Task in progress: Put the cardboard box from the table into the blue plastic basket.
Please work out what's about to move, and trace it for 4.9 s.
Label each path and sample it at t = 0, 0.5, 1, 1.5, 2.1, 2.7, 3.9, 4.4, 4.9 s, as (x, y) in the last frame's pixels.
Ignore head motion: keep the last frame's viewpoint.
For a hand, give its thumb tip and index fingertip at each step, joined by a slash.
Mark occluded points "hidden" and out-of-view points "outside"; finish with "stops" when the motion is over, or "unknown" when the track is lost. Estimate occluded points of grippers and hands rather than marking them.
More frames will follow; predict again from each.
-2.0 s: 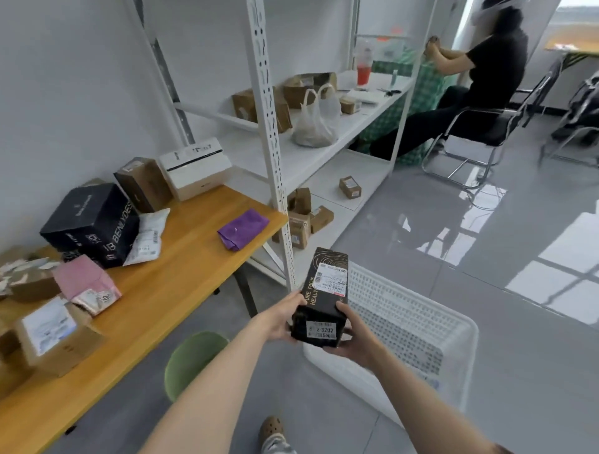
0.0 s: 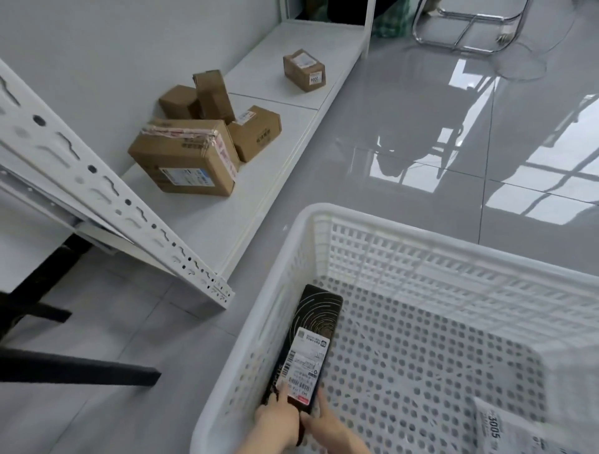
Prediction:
left hand: (290, 412)/(284, 381) (332, 402)/(337, 318) unknown
right hand: (298, 408)/(316, 382) (372, 348)/(378, 303) unknown

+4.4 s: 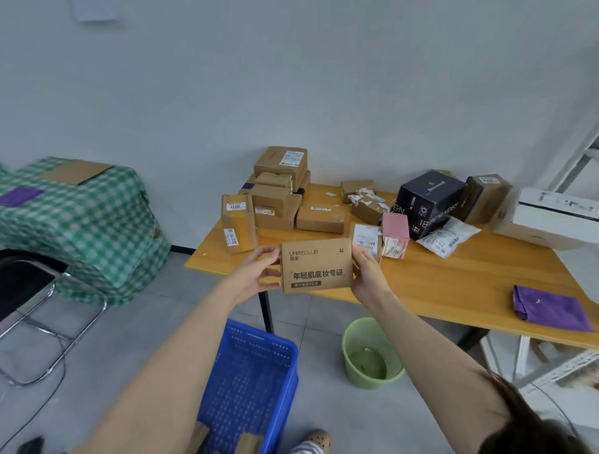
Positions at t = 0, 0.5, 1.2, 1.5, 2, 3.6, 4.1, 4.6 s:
cardboard box with Chinese print and yellow tape: (316, 266) (276, 318) (153, 403) (168, 376) (148, 379) hidden outside outside
left hand: (282, 253)/(282, 255) (232, 302)/(238, 307) (124, 377)/(136, 376) (149, 351)/(149, 360) (140, 369)/(142, 375) unknown
right hand: (349, 244)/(339, 247) (301, 296)/(298, 290) (176, 412)/(193, 364) (200, 351)/(207, 344) (172, 365)/(196, 370) unknown

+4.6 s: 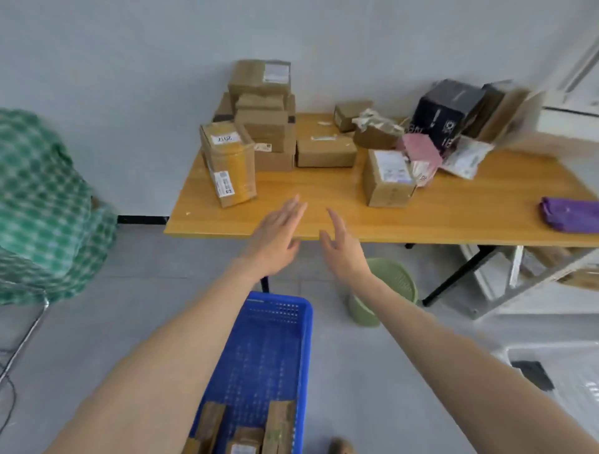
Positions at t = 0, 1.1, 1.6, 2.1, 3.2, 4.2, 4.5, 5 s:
cardboard box with diamond logo and shipping label: (389, 178) (389, 178) (389, 178) (389, 178) (372, 163) (432, 145) (441, 138) (393, 198)
left hand: (300, 235)/(301, 197) (585, 298)/(511, 159) (492, 113)/(431, 27) (444, 116)/(403, 87) (411, 152)/(358, 151) (458, 134)/(413, 151) (457, 135)/(411, 137) (372, 160)/(355, 171)
right hand: (298, 215)/(304, 189) outside (573, 63)/(578, 32) (492, 121)/(490, 106) (398, 143)/(391, 142) (496, 144)/(465, 166) (486, 135)/(468, 151) (443, 204)/(430, 200)

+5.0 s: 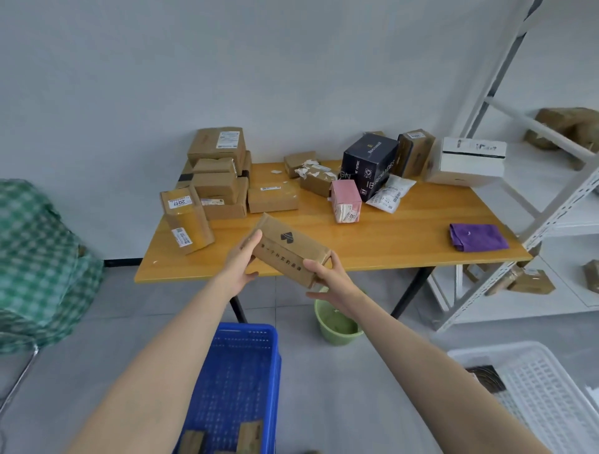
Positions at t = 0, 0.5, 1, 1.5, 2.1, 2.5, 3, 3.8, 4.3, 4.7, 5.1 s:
cardboard box with diamond logo and shipping label: (289, 251) (296, 357) (267, 380) (284, 377) (239, 377) (171, 392) (215, 371) (231, 404) (231, 408) stops
left hand: (262, 229)/(260, 233) (263, 344)/(264, 341) (232, 377)/(231, 370) (246, 377)/(246, 368) (201, 374)/(205, 371) (147, 383)/(150, 381) (201, 370)/(197, 370) (225, 412)/(211, 394) (219, 430)/(220, 399) (199, 370)/(206, 368) (178, 311)/(188, 295)
right hand: (298, 261)/(319, 249) (315, 371)/(319, 352) (289, 381)/(296, 366) (310, 377)/(311, 363) (264, 370)/(267, 364) (189, 384)/(202, 389) (226, 367)/(232, 365) (232, 405)/(248, 384) (238, 416)/(241, 397) (224, 368)/(227, 353) (218, 307)/(223, 287)

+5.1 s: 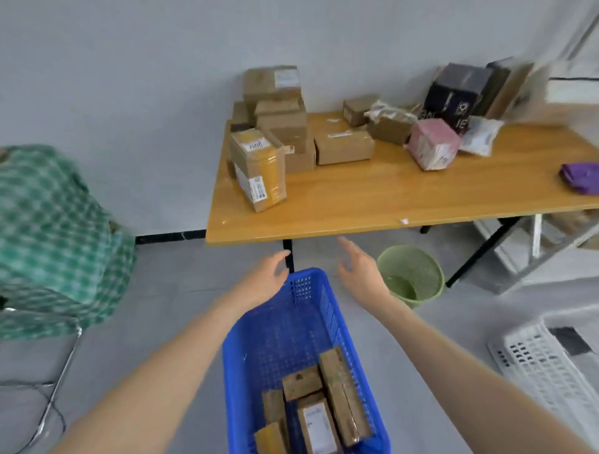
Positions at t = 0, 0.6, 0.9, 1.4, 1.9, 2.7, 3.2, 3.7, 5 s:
flat plain cardboard box with white labels: (343, 145) (343, 145) (343, 145) (343, 145) (348, 143) (348, 164) (348, 142) (366, 145) (409, 250)
left hand: (287, 266)/(290, 249) (486, 149)/(454, 124) (445, 125)/(416, 114) (368, 113)/(346, 117) (340, 129)/(331, 128) (341, 137)/(328, 142) (328, 114)/(325, 126) (343, 112)/(343, 116) (465, 243)/(438, 230)
right hand: (341, 259)/(338, 235) outside (565, 128)/(552, 99) (433, 85)/(425, 71) (389, 121)/(374, 110) (386, 133)/(377, 130) (385, 95)/(385, 109) (406, 108)/(407, 113) (471, 234)/(453, 230)

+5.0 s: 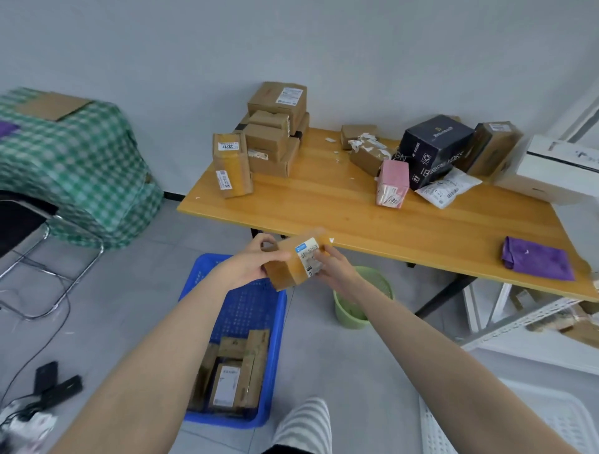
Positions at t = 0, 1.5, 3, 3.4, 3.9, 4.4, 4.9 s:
flat plain cardboard box with white labels: (298, 259) (179, 339) (211, 378) (208, 381) (203, 389) (203, 388) (209, 388)
left hand: (290, 257)/(281, 243) (171, 343)/(178, 334) (206, 368)/(210, 361) (218, 345)/(222, 349) (220, 363)/(215, 359) (214, 370)/(221, 359) (216, 359)/(219, 355)
right hand: (312, 255)/(309, 250) (165, 331)/(190, 333) (197, 378)/(225, 364) (198, 384)/(223, 368) (209, 381)/(215, 380) (213, 379)/(220, 365) (215, 369)/(219, 360)

